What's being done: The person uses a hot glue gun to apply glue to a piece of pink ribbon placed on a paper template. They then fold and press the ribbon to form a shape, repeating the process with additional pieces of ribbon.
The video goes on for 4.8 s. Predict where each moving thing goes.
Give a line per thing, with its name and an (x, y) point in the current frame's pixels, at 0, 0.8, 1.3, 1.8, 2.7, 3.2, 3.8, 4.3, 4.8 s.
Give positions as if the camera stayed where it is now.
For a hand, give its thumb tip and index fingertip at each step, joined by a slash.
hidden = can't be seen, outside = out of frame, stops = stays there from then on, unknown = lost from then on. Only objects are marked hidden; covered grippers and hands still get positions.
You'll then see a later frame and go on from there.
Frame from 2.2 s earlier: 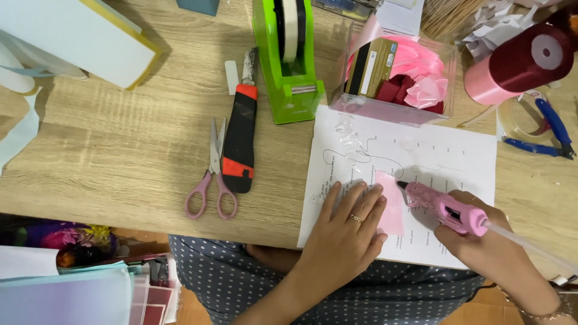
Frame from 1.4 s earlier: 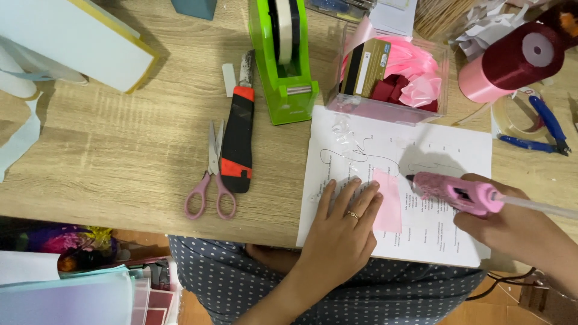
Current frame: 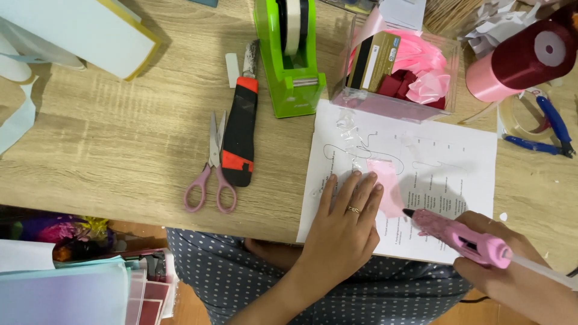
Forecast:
pink hot glue gun: (465, 241) (453, 243) (474, 214) (470, 189) stops
pink ribbon piece: (387, 188) (386, 188) (388, 193) (384, 212) (376, 217) stops
left hand: (374, 218)/(380, 187) (374, 218)/(380, 188) (372, 221)/(379, 192) (365, 228)/(374, 212) (375, 211)/(372, 179) (373, 208)/(371, 197) (373, 205)/(374, 198) (363, 198)/(375, 204) (376, 199)/(372, 206)
right hand: (460, 263)/(452, 249) (448, 264)/(443, 249) (478, 244)/(470, 232) (488, 214)/(485, 207) (402, 250)/(380, 218) (402, 251)/(379, 220) stops

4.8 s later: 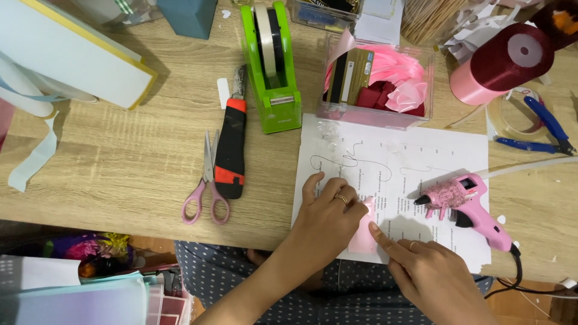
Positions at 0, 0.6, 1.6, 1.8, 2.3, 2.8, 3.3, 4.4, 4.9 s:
pink ribbon piece: (365, 228) (366, 229) (362, 232) (362, 233) (361, 235) (362, 239) (364, 241) (371, 250) (362, 238)
left hand: (360, 206)/(357, 213) (353, 223)/(362, 213) (344, 232)/(357, 212) (342, 232)/(356, 212) (341, 229)/(356, 210) (343, 239)/(356, 220) (357, 224)/(350, 217) (377, 260)/(371, 257) (352, 227)/(355, 228)
right hand: (394, 262)/(371, 224) (391, 226)/(371, 192) (382, 227)/(366, 208) (382, 229)/(366, 210) (380, 238)/(365, 213) (391, 236)/(366, 209) (396, 246)/(375, 218) (376, 253)/(374, 257) (461, 253)/(396, 215)

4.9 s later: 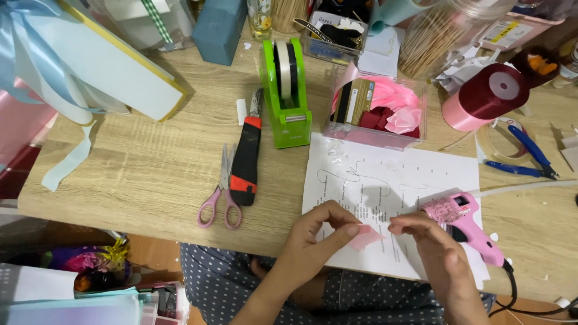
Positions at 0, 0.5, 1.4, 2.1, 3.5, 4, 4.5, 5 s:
pink ribbon piece: (364, 237) (349, 232) (392, 234) (380, 239) (381, 253) (373, 250) (381, 245) (441, 211)
left hand: (356, 226)/(358, 228) (332, 211)/(335, 212) (375, 238)/(375, 232) (374, 236)/(378, 236) (382, 245)/(385, 249) (380, 243)/(374, 257) (382, 247)/(376, 254) (278, 214)/(293, 224)
right hand: (452, 250)/(395, 221) (392, 260)/(358, 241) (408, 239)/(404, 231) (389, 237)/(391, 235) (392, 241)/(386, 239) (402, 246)/(391, 235) (387, 244)/(381, 242) (461, 208)/(462, 205)

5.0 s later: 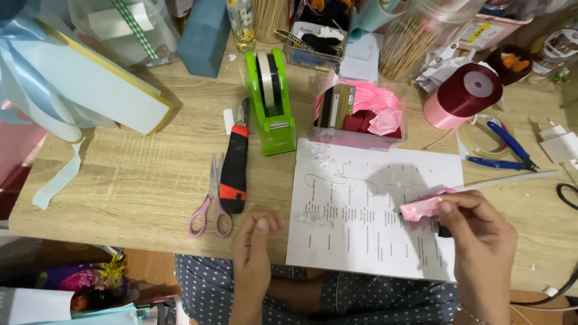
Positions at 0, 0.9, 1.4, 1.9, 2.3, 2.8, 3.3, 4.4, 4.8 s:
pink hot glue gun: (444, 197) (444, 197) (444, 197) (444, 197) (444, 197) (442, 208) (493, 222) (391, 216) (407, 216)
pink ribbon piece: (423, 209) (366, 95) hidden hidden hidden hidden hidden hidden hidden
pink ribbon piece: hidden hidden (370, 100) (364, 214) (364, 228) (367, 224) (366, 230) (362, 231) (359, 222)
left hand: (264, 220)/(279, 229) (212, 223)/(226, 221) (202, 229)/(214, 227) (295, 225)/(306, 220) (349, 226)/(348, 228) (361, 225)/(358, 226) (355, 247)/(356, 227) (351, 247)/(351, 225) (349, 244)/(351, 220)
right hand: (441, 205)/(441, 202) (383, 104)/(374, 91) (380, 101)/(395, 98) (368, 199)/(360, 199) (398, 218)/(385, 196) (454, 238)/(464, 223) (464, 249)/(467, 251) (404, 241)/(412, 240) (420, 243)/(409, 228)

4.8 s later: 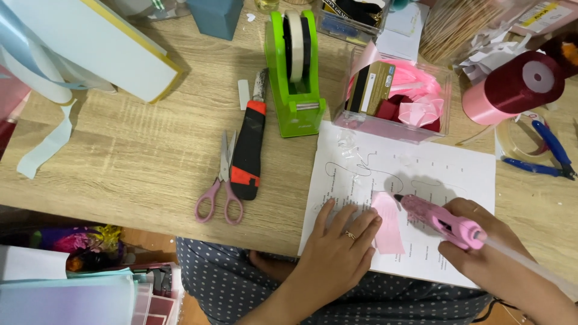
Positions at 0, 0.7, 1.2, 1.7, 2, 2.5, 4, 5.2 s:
pink hot glue gun: (443, 222) (431, 266) (432, 267) (461, 231) (442, 213) (436, 212) (451, 270) (489, 214)
left hand: (374, 246)/(378, 220) (368, 242)/(378, 223) (368, 242)/(378, 223) (367, 243)/(378, 223) (369, 243)/(379, 223) (369, 243)/(379, 225) (369, 243)/(379, 225) (386, 230)/(383, 195)
right hand: (447, 249)/(436, 230) (436, 288)/(436, 281) (438, 287)/(434, 276) (455, 259)/(452, 252) (439, 236)/(430, 222) (441, 236)/(443, 230) (455, 287)/(452, 279) (420, 263)/(393, 240)

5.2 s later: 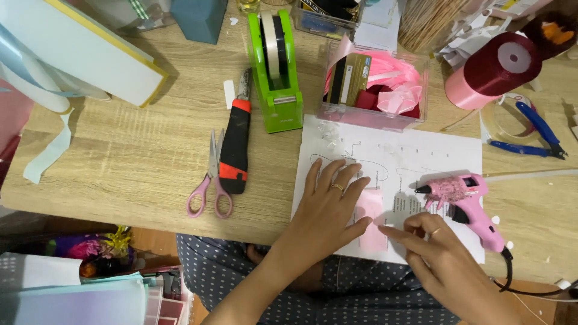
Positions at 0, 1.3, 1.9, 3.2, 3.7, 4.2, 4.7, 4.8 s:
pink ribbon piece: (371, 219) (374, 226) (374, 225) (378, 228) (375, 228) (368, 230) (375, 234) (371, 236)
left hand: (370, 216)/(365, 183) (365, 209)/(368, 209) (365, 204)/(364, 213) (367, 215)/(369, 212) (362, 219)/(368, 210) (358, 222)/(370, 209) (358, 235)/(369, 220) (355, 236)/(366, 222)
right hand: (408, 249)/(380, 227) (398, 250)/(370, 217) (393, 249)/(371, 221) (409, 210)/(386, 199) (401, 215)/(382, 210) (382, 222)/(377, 212) (426, 232)/(388, 214) (444, 235)/(403, 214)

